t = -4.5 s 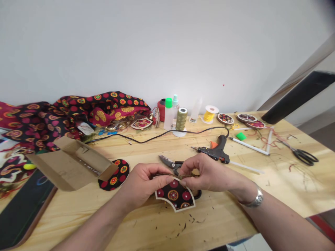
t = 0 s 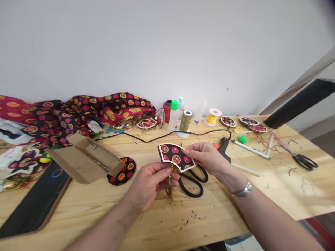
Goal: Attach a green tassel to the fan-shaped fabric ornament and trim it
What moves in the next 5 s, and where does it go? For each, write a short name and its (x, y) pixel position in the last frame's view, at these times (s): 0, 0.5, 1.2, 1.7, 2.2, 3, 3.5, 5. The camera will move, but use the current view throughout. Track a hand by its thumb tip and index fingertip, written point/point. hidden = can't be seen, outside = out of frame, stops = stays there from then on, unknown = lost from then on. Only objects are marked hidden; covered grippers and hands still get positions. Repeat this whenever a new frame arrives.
fan-shaped fabric ornament with green tassel: (176, 157) (175, 158) (175, 159) (176, 159) (176, 158) (175, 159) (178, 155) (182, 148)
right hand: (183, 151)/(185, 159) (183, 152)/(186, 160) (182, 153)/(185, 161) (182, 152)/(186, 160) (183, 152)/(185, 160) (182, 153)/(185, 160) (184, 150)/(187, 156) (189, 145)/(191, 152)

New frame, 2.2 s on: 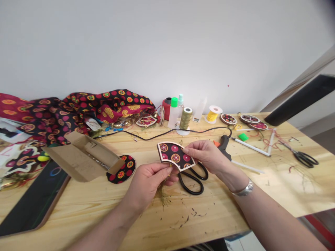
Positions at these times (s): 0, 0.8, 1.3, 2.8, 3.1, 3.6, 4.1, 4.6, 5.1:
fan-shaped fabric ornament with green tassel: (176, 155) (175, 157) (178, 152) (182, 146) (183, 145) (184, 143) (189, 136) (188, 138) (191, 207)
left hand: (174, 168)/(178, 169) (173, 170)/(177, 173) (171, 165)/(177, 166) (176, 170)/(178, 172) (178, 175)/(175, 175) (176, 171)/(176, 179) (178, 174)/(178, 183) (166, 161)/(169, 172) (173, 198)/(175, 179)
right hand: (183, 149)/(185, 157) (182, 150)/(185, 158) (184, 147)/(187, 154) (189, 142)/(191, 149) (190, 140)/(192, 148) (191, 139)/(192, 146) (197, 133)/(198, 142) (197, 134)/(200, 143) (200, 189)/(203, 193)

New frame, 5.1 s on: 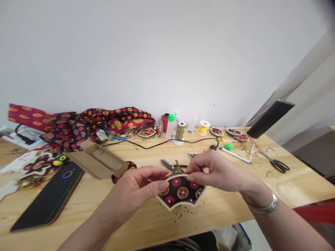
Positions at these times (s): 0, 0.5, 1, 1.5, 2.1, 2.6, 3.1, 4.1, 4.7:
fan-shaped fabric ornament with green tassel: (181, 190) (181, 236) (169, 198) (159, 189) (167, 196) (165, 198) (164, 202) (158, 194) (157, 194)
left hand: (169, 182)/(171, 173) (182, 225)/(180, 232) (166, 192)/(169, 190) (155, 184)/(156, 182) (165, 192)/(167, 192) (154, 186)/(154, 180) (165, 190)/(169, 188) (159, 183)/(160, 185) (153, 185)/(153, 187)
right hand: (188, 178)/(191, 182) (188, 216)/(188, 218) (180, 200)/(169, 182) (195, 186)/(191, 187) (173, 177)/(173, 181) (169, 177)/(170, 183) (168, 180)/(168, 186) (191, 195)/(190, 203) (195, 193)/(194, 200)

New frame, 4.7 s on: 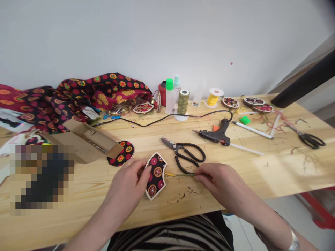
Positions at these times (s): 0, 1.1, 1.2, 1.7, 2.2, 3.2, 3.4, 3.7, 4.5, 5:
large black-handled scissors: (182, 152) (182, 152) (182, 152) (182, 152) (182, 152) (182, 152) (182, 152) (183, 149) (226, 173) (208, 176)
left hand: (150, 166)/(151, 168) (164, 179)/(170, 163) (165, 179)/(170, 163) (164, 179)/(170, 163) (164, 177)/(172, 163) (193, 174)/(203, 168) (187, 169)/(195, 173) (185, 164)/(189, 171) (183, 159)/(189, 161) (184, 160)/(191, 158)
right hand: (200, 173)/(198, 181) (199, 178)/(199, 185) (199, 178)/(199, 185) (202, 175)/(200, 184) (206, 175)/(202, 181) (198, 167)/(198, 175) (199, 152)/(197, 157) (194, 160)/(188, 155) (214, 178)/(216, 175) (199, 194)/(211, 178)

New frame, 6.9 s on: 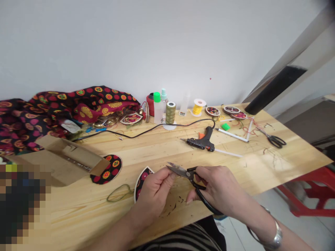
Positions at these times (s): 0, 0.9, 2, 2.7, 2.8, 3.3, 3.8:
fan-shaped fabric ornament with green tassel: (145, 184) (145, 184) (146, 185) (145, 193) stops
large black-handled scissors: (195, 181) (197, 167) stops
left hand: (176, 174)/(185, 173) (177, 178)/(188, 176) (166, 173)/(176, 158) (138, 205)/(139, 182) (141, 209)/(135, 178) (145, 212)/(136, 175) (146, 211)/(135, 175)
right hand: (187, 189)/(204, 187) (203, 165)/(203, 169) (189, 189)/(177, 190) (165, 193)/(155, 175) (155, 201)/(146, 175) (152, 205)/(145, 173) (153, 202)/(147, 172)

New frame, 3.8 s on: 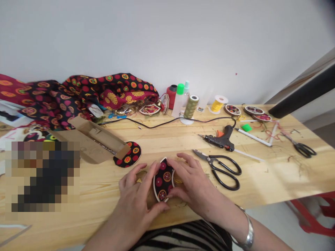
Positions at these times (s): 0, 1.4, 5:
left hand: (162, 197)/(157, 162) (157, 192)/(159, 163) (158, 188)/(163, 167)
right hand: (171, 190)/(167, 161) (167, 192)/(164, 161) (232, 104)/(235, 93)

